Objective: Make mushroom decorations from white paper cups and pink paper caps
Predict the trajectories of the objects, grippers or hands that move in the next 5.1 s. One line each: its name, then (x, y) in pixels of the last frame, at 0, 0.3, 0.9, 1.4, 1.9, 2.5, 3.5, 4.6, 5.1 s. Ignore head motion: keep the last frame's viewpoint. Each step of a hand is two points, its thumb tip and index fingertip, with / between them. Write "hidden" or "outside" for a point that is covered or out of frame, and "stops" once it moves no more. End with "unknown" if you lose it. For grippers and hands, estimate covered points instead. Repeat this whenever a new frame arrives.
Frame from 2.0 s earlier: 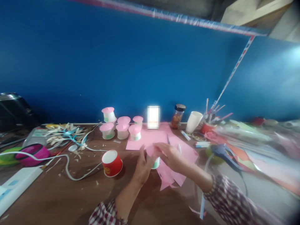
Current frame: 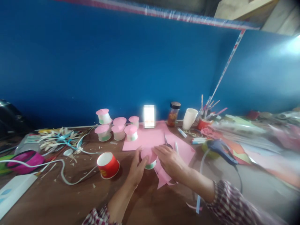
white paper cup with pink cap: (150, 159) (149, 159) (150, 159) (149, 159) (149, 158) (149, 158) (150, 154) (121, 112) (118, 115)
left hand: (148, 155)/(144, 146) (148, 155)/(144, 146) (148, 155)/(144, 146) (147, 154)/(144, 146) (156, 162)/(144, 146) (154, 161)/(144, 146) (152, 159)/(140, 143) (153, 164)/(154, 157) (155, 166)/(155, 155)
right hand: (162, 157)/(152, 150) (162, 157)/(152, 150) (162, 156)/(154, 142) (161, 156)/(151, 147) (161, 157)/(150, 147) (161, 159)/(153, 144) (155, 162)/(153, 143) (121, 117)/(126, 108) (117, 119)/(122, 111)

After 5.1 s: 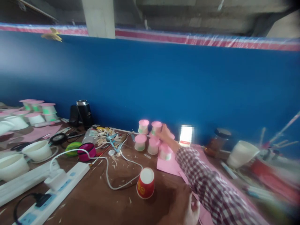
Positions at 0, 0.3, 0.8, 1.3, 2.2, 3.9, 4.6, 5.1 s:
white marker pen: (228, 196) (228, 196) (228, 196) (228, 196) (228, 196) (228, 196) (226, 209) (231, 210)
pink paper scraps: outside outside outside outside outside (204, 206) (207, 213) (201, 220)
left hand: (197, 206)/(197, 190) (196, 204)/(196, 191) (196, 204)/(195, 187) (194, 197)/(195, 187) (211, 213)/(213, 213) (212, 209)/(212, 214) (213, 213)/(214, 208) (203, 218)/outside
right hand: (156, 132)/(161, 125) (156, 132)/(161, 125) (160, 136)/(166, 124) (189, 155)/(186, 143) outside unknown

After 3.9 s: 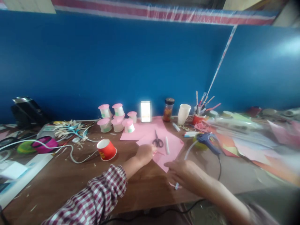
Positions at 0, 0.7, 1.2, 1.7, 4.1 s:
white marker pen: (167, 146) (165, 149) (165, 147) (165, 142) (159, 143)
pink paper scraps: (153, 153) (152, 155) (146, 159) (142, 162) hidden
left hand: (155, 152)/(156, 155) (153, 152)/(155, 150) (145, 157)/(144, 161) (142, 161)/(145, 160) unknown

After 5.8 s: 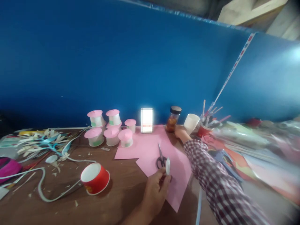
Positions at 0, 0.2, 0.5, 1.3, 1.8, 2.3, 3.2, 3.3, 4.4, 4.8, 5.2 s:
white marker pen: (168, 168) (165, 165) (163, 167) (166, 166) (166, 168) (175, 148) (184, 145) stops
dark-handled scissors: (161, 159) (161, 159) (161, 159) (161, 159) (161, 159) (161, 159) (162, 157) (164, 154) (173, 145) stops
pink paper sheet: (167, 170) (167, 170) (167, 170) (167, 170) (167, 170) (167, 170) (166, 174) (165, 174) (171, 189) (165, 204) (168, 210)
small green marker cap: hidden (175, 132) (170, 134) (169, 149) (168, 156) (173, 136) (178, 138) stops
left hand: (170, 176)/(172, 174) (169, 174)/(169, 168) (168, 173)/(168, 171) (168, 179)/(169, 175) (168, 181)/(170, 180) (161, 173)/(160, 164) (149, 172)/(145, 161) (147, 172)/(145, 160) (153, 206)/(158, 186) (157, 221)/(157, 195) (153, 220)/(156, 196)

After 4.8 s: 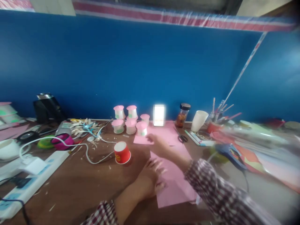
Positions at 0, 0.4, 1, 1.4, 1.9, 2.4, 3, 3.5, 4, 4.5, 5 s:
red paper cup: (122, 153) (124, 151) (163, 148) (160, 152) stops
white marker pen: (191, 137) (191, 137) (191, 137) (191, 137) (191, 137) (191, 137) (191, 137) (192, 136) (190, 137) (191, 131) (189, 135)
small green marker cap: (186, 132) (186, 132) (186, 132) (186, 132) (186, 132) (186, 132) (186, 132) (187, 131) (187, 132) (192, 124) (186, 130)
left hand: (167, 185)/(167, 170) (164, 184)/(166, 170) (165, 189)/(166, 173) (165, 191)/(164, 176) (165, 190)/(164, 177) (161, 159)/(157, 143) (165, 156)/(162, 147) (163, 157)/(159, 147) stops
right hand: (146, 145)/(146, 138) (122, 152)/(124, 140) (165, 148)/(166, 140) (161, 153)/(161, 143) (162, 154)/(162, 145) (162, 155)/(162, 146) (161, 155)/(162, 145) (189, 134)/(189, 132) (188, 137)/(189, 134) (186, 132)/(187, 130) (184, 133)/(184, 130)

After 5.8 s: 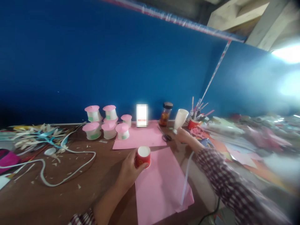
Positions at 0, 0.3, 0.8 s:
white marker pen: (171, 135) (169, 138) (170, 150)
small green marker cap: (169, 133) (165, 136) (169, 153)

